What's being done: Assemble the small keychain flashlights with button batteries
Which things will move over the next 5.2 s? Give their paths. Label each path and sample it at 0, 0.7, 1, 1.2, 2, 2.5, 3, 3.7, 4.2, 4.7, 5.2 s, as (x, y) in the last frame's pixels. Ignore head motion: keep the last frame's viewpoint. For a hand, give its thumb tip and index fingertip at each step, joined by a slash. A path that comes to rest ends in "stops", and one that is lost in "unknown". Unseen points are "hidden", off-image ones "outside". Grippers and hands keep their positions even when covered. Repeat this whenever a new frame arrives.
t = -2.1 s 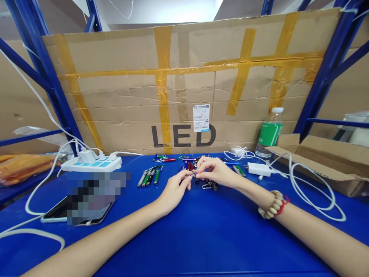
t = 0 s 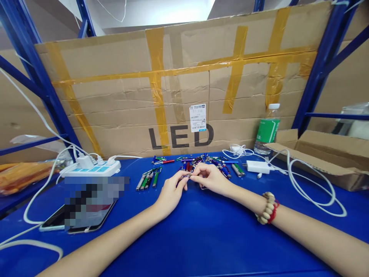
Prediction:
silver mini flashlight body: (183, 176) (183, 177) (183, 177) (182, 177) (182, 176) (182, 177) (183, 178) (175, 181) (181, 178) stops
small metal flashlight end cap: (190, 175) (189, 175) (189, 174) (189, 174) (189, 171) (189, 173) (193, 179) (190, 176) (188, 174) (191, 188) (197, 201)
silver button battery: hidden hidden hidden hidden hidden hidden hidden (208, 203) (208, 203) (208, 203) (201, 199)
left hand: (188, 177)/(192, 177) (189, 175)/(192, 176) (189, 175)/(192, 175) (189, 175)/(192, 175) (189, 175)/(192, 176) (189, 175)/(191, 179) (191, 180)/(193, 187) (192, 186)/(190, 190) (188, 177)/(190, 176) (189, 177)/(187, 177) (191, 177)/(191, 175)
right hand: (188, 178)/(194, 179) (188, 177)/(193, 179) (187, 176)/(192, 178) (187, 177)/(193, 178) (189, 172)/(196, 177) (190, 174)/(186, 174) (193, 182)/(195, 182) (183, 185)/(198, 186) (187, 175)/(187, 176) (192, 194)/(189, 189) (204, 205)/(199, 199)

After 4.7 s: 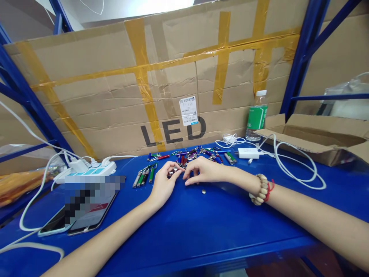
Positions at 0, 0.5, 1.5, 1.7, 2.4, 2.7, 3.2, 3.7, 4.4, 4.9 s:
small metal flashlight end cap: (185, 179) (192, 191) (189, 191) (189, 191) (189, 191) (189, 191) (189, 191) (183, 185) (183, 182) (182, 182)
silver button battery: (204, 192) (196, 189) (183, 179) (182, 177) (178, 175) (178, 172) hidden hidden hidden hidden
left hand: (182, 169)/(180, 169) (184, 169)/(185, 168) (178, 167)/(182, 171) (178, 167)/(180, 174) (183, 180)/(185, 177) (181, 174)/(177, 176) (169, 166)/(174, 175) (167, 163)/(171, 173) (170, 163)/(173, 174) (170, 164)/(174, 175)
right hand: (186, 185)/(183, 181) (198, 193)/(194, 189) (183, 181)/(183, 180) (183, 178)/(184, 178) (180, 175)/(179, 175) (180, 174)/(179, 172) (180, 200)/(184, 194) (180, 190)/(178, 187) (180, 189)/(180, 185) (179, 189)/(177, 184)

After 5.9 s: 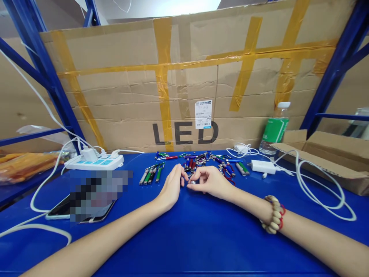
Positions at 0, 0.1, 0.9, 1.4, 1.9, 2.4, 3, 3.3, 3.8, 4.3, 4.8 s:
small metal flashlight end cap: (193, 182) (190, 178) (195, 164) (193, 172) (193, 174) (197, 177) (197, 179) (197, 180) (197, 182) (196, 180) (196, 175)
left hand: (182, 163)/(185, 175) (183, 163)/(185, 175) (194, 171)/(195, 178) (195, 176)/(196, 173) (196, 175)/(201, 174) (196, 179)/(203, 178) (196, 180)/(198, 189) (195, 181)/(196, 191) (195, 183)/(197, 192) (195, 181)/(201, 184) (196, 180)/(201, 176)
right hand: (187, 188)/(195, 184) (187, 182)/(193, 181) (195, 165)/(191, 164) (193, 170)/(193, 171) (192, 175)/(195, 176) (199, 179)/(198, 179) (200, 180)/(199, 180) (199, 182)/(200, 183) (197, 184)/(204, 186) (193, 182)/(202, 184) (192, 179)/(199, 183)

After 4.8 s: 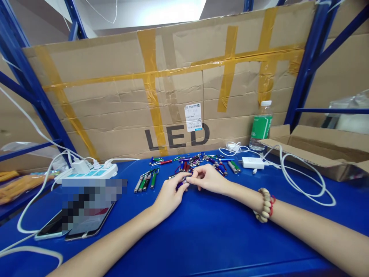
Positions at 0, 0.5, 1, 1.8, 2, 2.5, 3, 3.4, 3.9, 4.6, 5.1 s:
small metal flashlight end cap: (188, 178) (186, 174) (188, 179) (187, 182) (187, 179) (186, 178) (187, 176) (189, 181) (190, 186) (188, 179) (187, 174)
left hand: (188, 183)/(194, 178) (188, 178)/(191, 180) (186, 180)/(188, 188) (188, 184)/(186, 186) (188, 182)/(189, 182) (187, 180)/(192, 179) (186, 178)/(190, 182) (187, 183)/(190, 188) (188, 188)/(188, 189) (188, 182)/(186, 185) (187, 177)/(189, 173)
right hand: (185, 182)/(192, 185) (185, 176)/(192, 177) (188, 180)/(189, 181) (185, 183)/(193, 185) (185, 183)/(192, 184) (185, 181)/(192, 183) (189, 177)/(186, 175) (191, 184)/(195, 183) (191, 189)/(197, 188) (188, 181)/(193, 181) (191, 164)/(193, 167)

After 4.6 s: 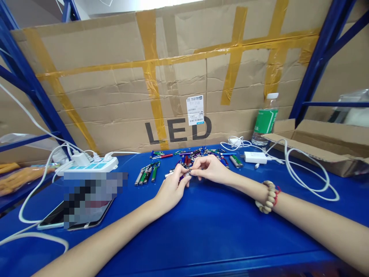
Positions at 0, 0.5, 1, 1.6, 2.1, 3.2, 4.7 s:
left hand: (190, 175)/(188, 178) (189, 170)/(190, 167) (189, 169)/(190, 169) (187, 169)/(189, 171) (188, 169)/(190, 170) (189, 170)/(191, 171) (188, 169)/(187, 171)
right hand: (189, 174)/(195, 174) (193, 157)/(195, 160) (200, 158)/(204, 161) (194, 169)/(202, 171) (192, 168)/(199, 172) (191, 164)/(189, 163) (187, 166)/(186, 167)

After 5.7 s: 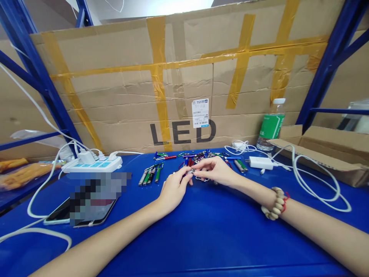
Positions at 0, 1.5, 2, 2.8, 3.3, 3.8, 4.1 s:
small metal flashlight end cap: (193, 172) (196, 180) (196, 178) (197, 180) (194, 176) (190, 173) (188, 171)
left hand: (191, 173)/(196, 177) (195, 179)/(198, 190) (196, 178)/(198, 189) (197, 180)/(203, 183) (192, 181)/(199, 182) (191, 178)/(198, 180) (192, 174)/(195, 177)
right hand: (194, 174)/(190, 170) (198, 181)/(199, 183) (196, 179)/(197, 180) (197, 183)/(201, 183) (188, 183)/(187, 180) (188, 175)/(189, 175) (189, 168)/(189, 171)

